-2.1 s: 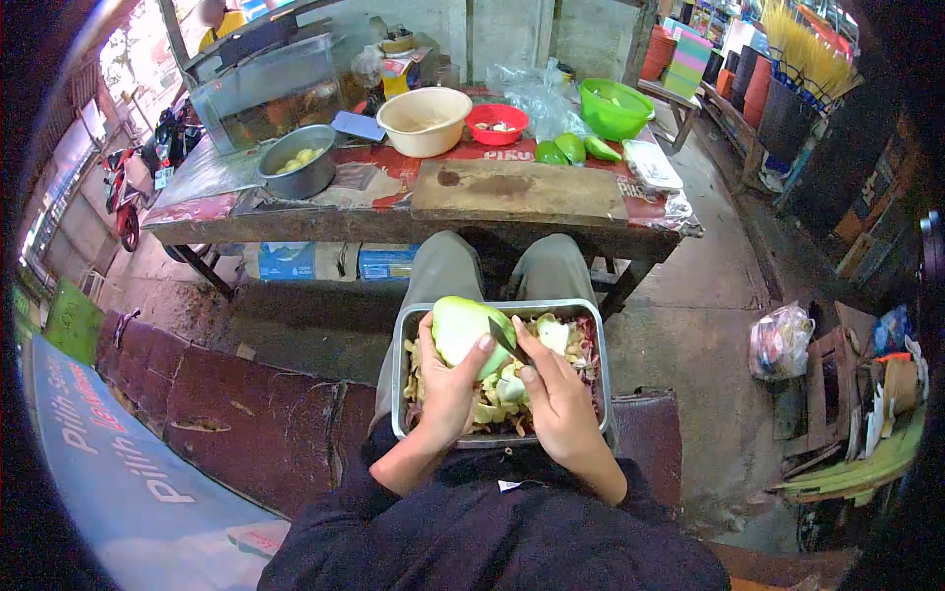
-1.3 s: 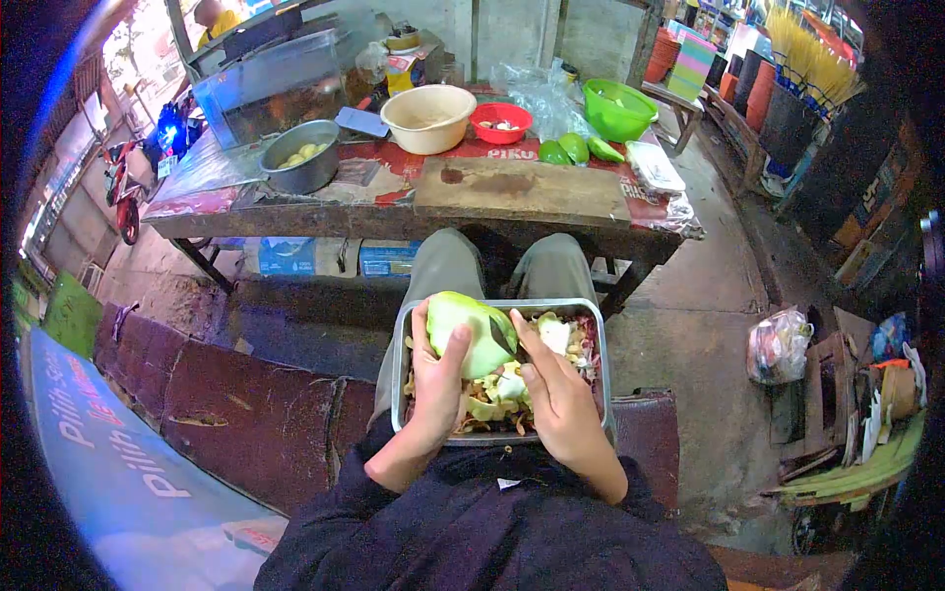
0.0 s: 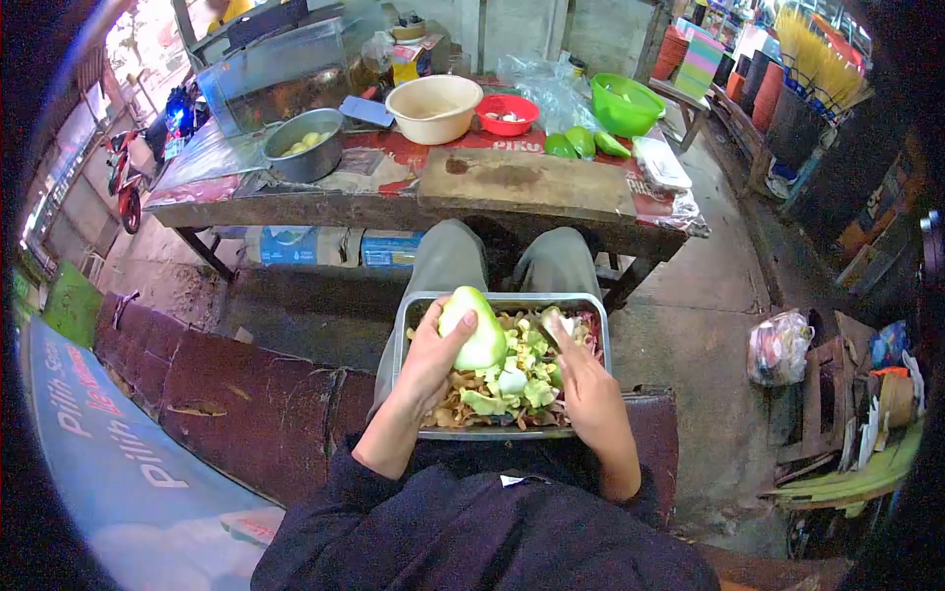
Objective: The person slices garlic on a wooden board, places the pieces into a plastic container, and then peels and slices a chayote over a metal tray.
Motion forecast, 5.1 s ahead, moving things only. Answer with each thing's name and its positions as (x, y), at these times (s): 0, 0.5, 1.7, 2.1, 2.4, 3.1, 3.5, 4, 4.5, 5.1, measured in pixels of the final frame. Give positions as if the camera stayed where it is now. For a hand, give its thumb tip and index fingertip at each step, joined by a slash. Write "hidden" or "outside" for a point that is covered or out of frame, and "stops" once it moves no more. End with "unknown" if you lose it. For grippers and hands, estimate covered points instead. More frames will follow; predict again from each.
pale green chayote half: (474, 328) (469, 322) (491, 344) (485, 355) (484, 357) (482, 336) (484, 313) (490, 314) (489, 316) (502, 332)
knife with red and black handle: (558, 332) (503, 362) (512, 332) (524, 338) (525, 342) (550, 332) (522, 345) (505, 348) (513, 356) (510, 331)
left hand: (473, 310)/(468, 295) (463, 304)/(468, 293) (500, 329)/(497, 307) (506, 341)/(507, 315) (506, 345)/(506, 322) (494, 332)/(481, 307) (465, 291)/(484, 282) (468, 296)/(478, 278) (464, 295)/(480, 277) (485, 311)/(497, 290)
right hand: (567, 364)/(557, 319) (517, 379)/(509, 334) (531, 359)/(526, 321) (539, 360)/(521, 330) (538, 354)/(518, 332) (574, 338)/(561, 297) (535, 362)/(536, 315) (520, 372)/(513, 321) (528, 380)/(532, 329) (531, 360)/(526, 321)

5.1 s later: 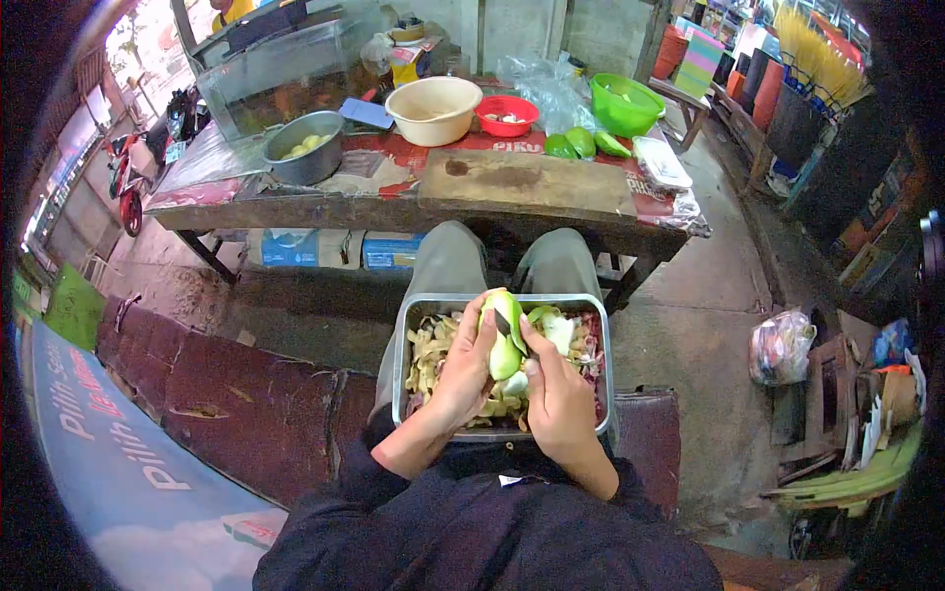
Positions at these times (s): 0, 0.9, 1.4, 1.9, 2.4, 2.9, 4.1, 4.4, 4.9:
pale green chayote half: (502, 334) (506, 349) (503, 360) (502, 349) (496, 345) (489, 345) (482, 328) (482, 329) (485, 342)
knife with red and black handle: (509, 332) (520, 320) (533, 329) (510, 326) (501, 342) (500, 332) (499, 359) (499, 352) (501, 343)
left hand: (485, 312)/(497, 291) (497, 318)/(515, 298) (502, 331)/(524, 313) (490, 314)/(522, 310) (486, 303)/(514, 312) (476, 299)/(508, 309) (458, 294)/(474, 288) (458, 295)/(474, 291) (473, 301)/(485, 298)
right hand: (531, 361)/(526, 322) (539, 352)/(531, 321) (542, 350)/(525, 333) (538, 358)/(532, 330) (523, 367)/(523, 335) (528, 360)/(521, 340) (519, 379)/(513, 328) (521, 373)/(512, 331) (524, 366)/(517, 330)

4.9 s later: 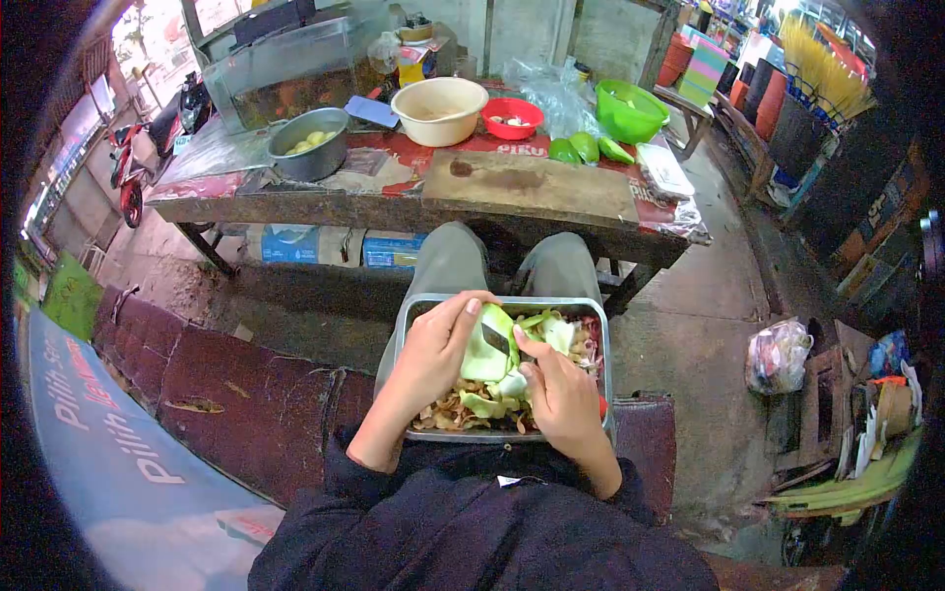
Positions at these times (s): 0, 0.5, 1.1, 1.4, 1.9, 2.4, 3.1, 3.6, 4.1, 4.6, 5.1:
pale green chayote half: (487, 343) (484, 355) (477, 371) (480, 371) (472, 341) (475, 321) (476, 316) (475, 316) (474, 319) (468, 313) (468, 311)
knife with red and black handle: (503, 344) (503, 343) (500, 356) (503, 349) (560, 336) (513, 355) (490, 369) (491, 368) (488, 375) (485, 366) (506, 359)
left hand: (477, 302)/(489, 300) (482, 311)/(496, 315) (488, 322)/(511, 333) (491, 324)/(510, 336) (473, 303)/(502, 317) (442, 290)/(476, 276) (442, 294)/(474, 275) (439, 293)/(475, 279) (446, 294)/(478, 279) (445, 288)/(464, 269) (441, 280)/(468, 269)
right hand: (526, 368)/(519, 332) (532, 363)/(521, 337) (524, 374)/(518, 353) (524, 367)/(522, 352) (565, 344)/(554, 319) (527, 378)/(532, 322) (507, 391)/(499, 336) (506, 388)/(498, 335) (502, 394)/(498, 339) (497, 386)/(497, 333) (520, 365)/(518, 381)

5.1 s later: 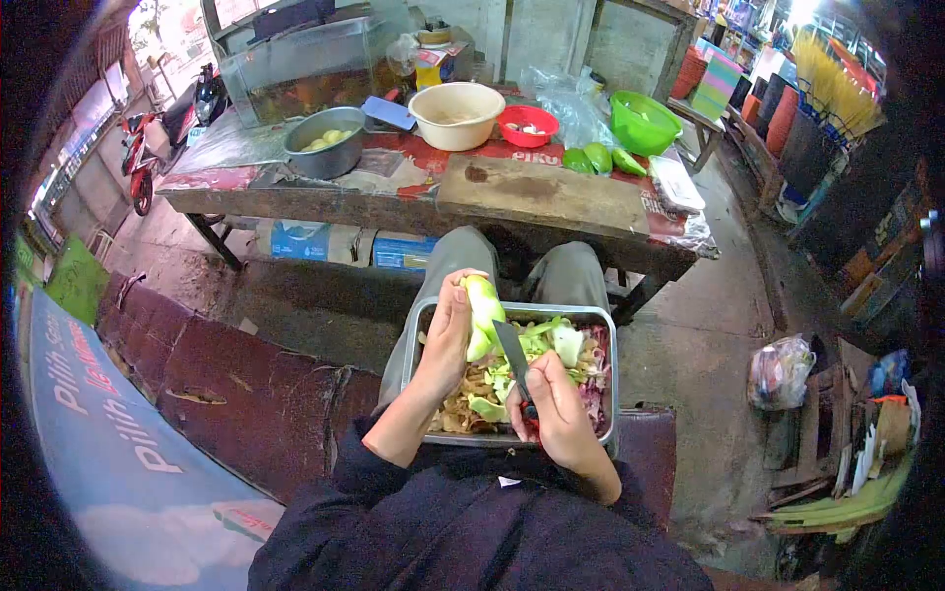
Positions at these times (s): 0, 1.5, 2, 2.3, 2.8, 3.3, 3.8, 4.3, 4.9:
pale green chayote half: (481, 315) (494, 324) (497, 320) (502, 324) (495, 324) (495, 321) (487, 317) (492, 318) (499, 326)
knife with red and black handle: (517, 363) (525, 354) (551, 368) (560, 340) (593, 345) (521, 382) (527, 369) (531, 363) (545, 353)
left hand: (456, 283)/(482, 274) (476, 295)/(489, 281) (489, 295)/(486, 278) (498, 303)/(489, 283) (485, 297)/(491, 283) (472, 292)/(496, 279) (462, 284)/(479, 272) (474, 289)/(478, 272) (492, 301)/(494, 278)
right hand: (531, 370)/(528, 386) (537, 371)/(540, 384) (558, 357)/(541, 374) (534, 353)/(543, 340) (564, 350)/(567, 349) (529, 396)/(537, 340) (535, 386)/(540, 334) (537, 374)/(542, 359) (563, 361)/(560, 372)

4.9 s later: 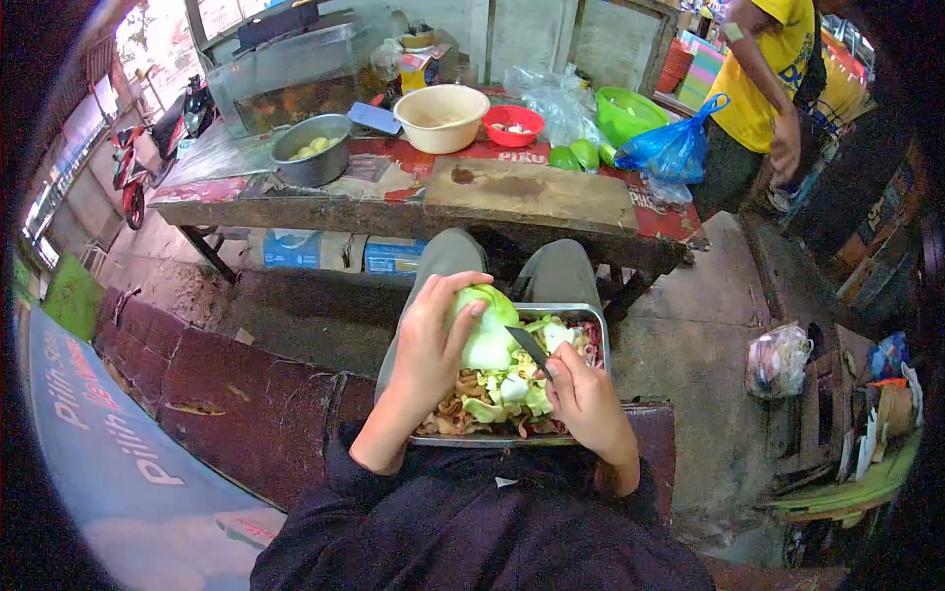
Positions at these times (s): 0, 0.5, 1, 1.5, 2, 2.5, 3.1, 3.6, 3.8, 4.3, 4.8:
knife with red and black handle: (534, 352) (534, 354) (533, 366) (526, 364) (526, 357) (524, 360) (550, 351) (515, 370) (488, 379) (484, 370) (482, 367)
left hand: (478, 302)/(479, 279) (484, 306)/(485, 282) (486, 304)/(485, 281) (470, 292)/(473, 274) (466, 290)/(466, 274) (462, 292)/(466, 279) (433, 282)/(498, 289) (446, 287)/(501, 300) (432, 288)/(496, 293) (425, 289)/(488, 299) (426, 291)/(489, 303)
right hand: (552, 359)/(551, 370) (550, 361)/(553, 375) (544, 371)/(548, 382) (542, 374)/(549, 372) (540, 370)/(553, 368) (531, 364)/(525, 360) (554, 365)/(539, 326) (504, 390)/(512, 342) (497, 395)/(500, 343) (505, 389)/(493, 347) (503, 388)/(490, 346)

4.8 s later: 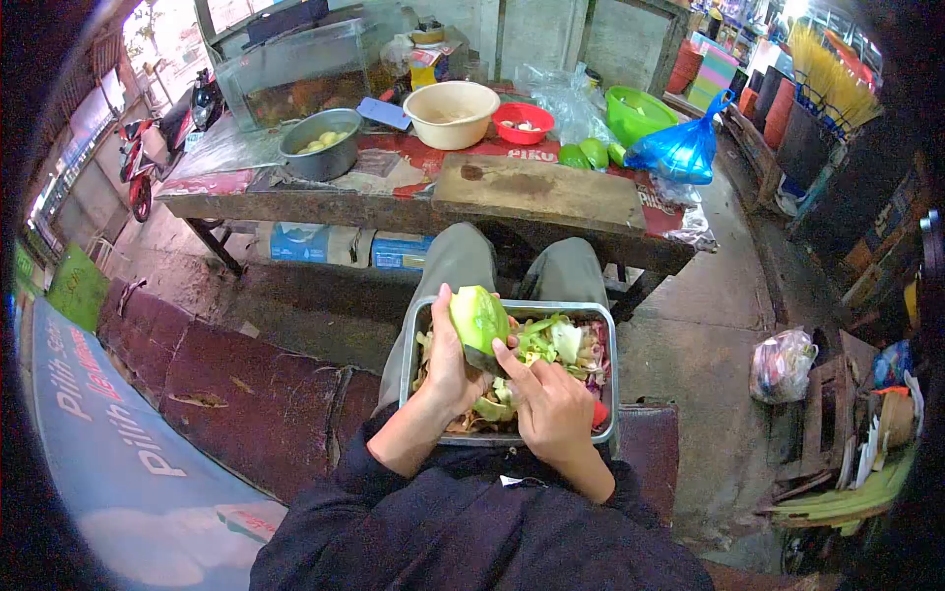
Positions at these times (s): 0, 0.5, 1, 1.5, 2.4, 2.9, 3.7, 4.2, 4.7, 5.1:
pale green chayote half: (478, 325) (491, 324) (489, 332) (496, 342) (505, 355) (509, 363) (472, 328) (480, 328) stops
knife with red and black handle: (489, 363) (494, 355) (496, 349) (502, 340) (517, 329) (535, 335) (545, 333) (508, 359) (553, 334) (506, 369)
left hand: (435, 286)/(497, 299) (451, 289)/(511, 303) (451, 294)/(511, 302) (469, 294)/(528, 313) (483, 305)/(538, 321) (498, 319)/(534, 335) (440, 282)/(503, 298) (446, 285)/(504, 302) (443, 283)/(511, 298) (444, 286)/(500, 289)
right hand: (509, 385)/(498, 343) (519, 375)/(511, 346) (522, 374)/(523, 327) (527, 367)/(524, 330) (539, 359)/(534, 330) (545, 352)/(527, 335) (564, 364)/(553, 317) (519, 375)/(524, 320) (563, 375)/(542, 327) (523, 389)/(522, 338)

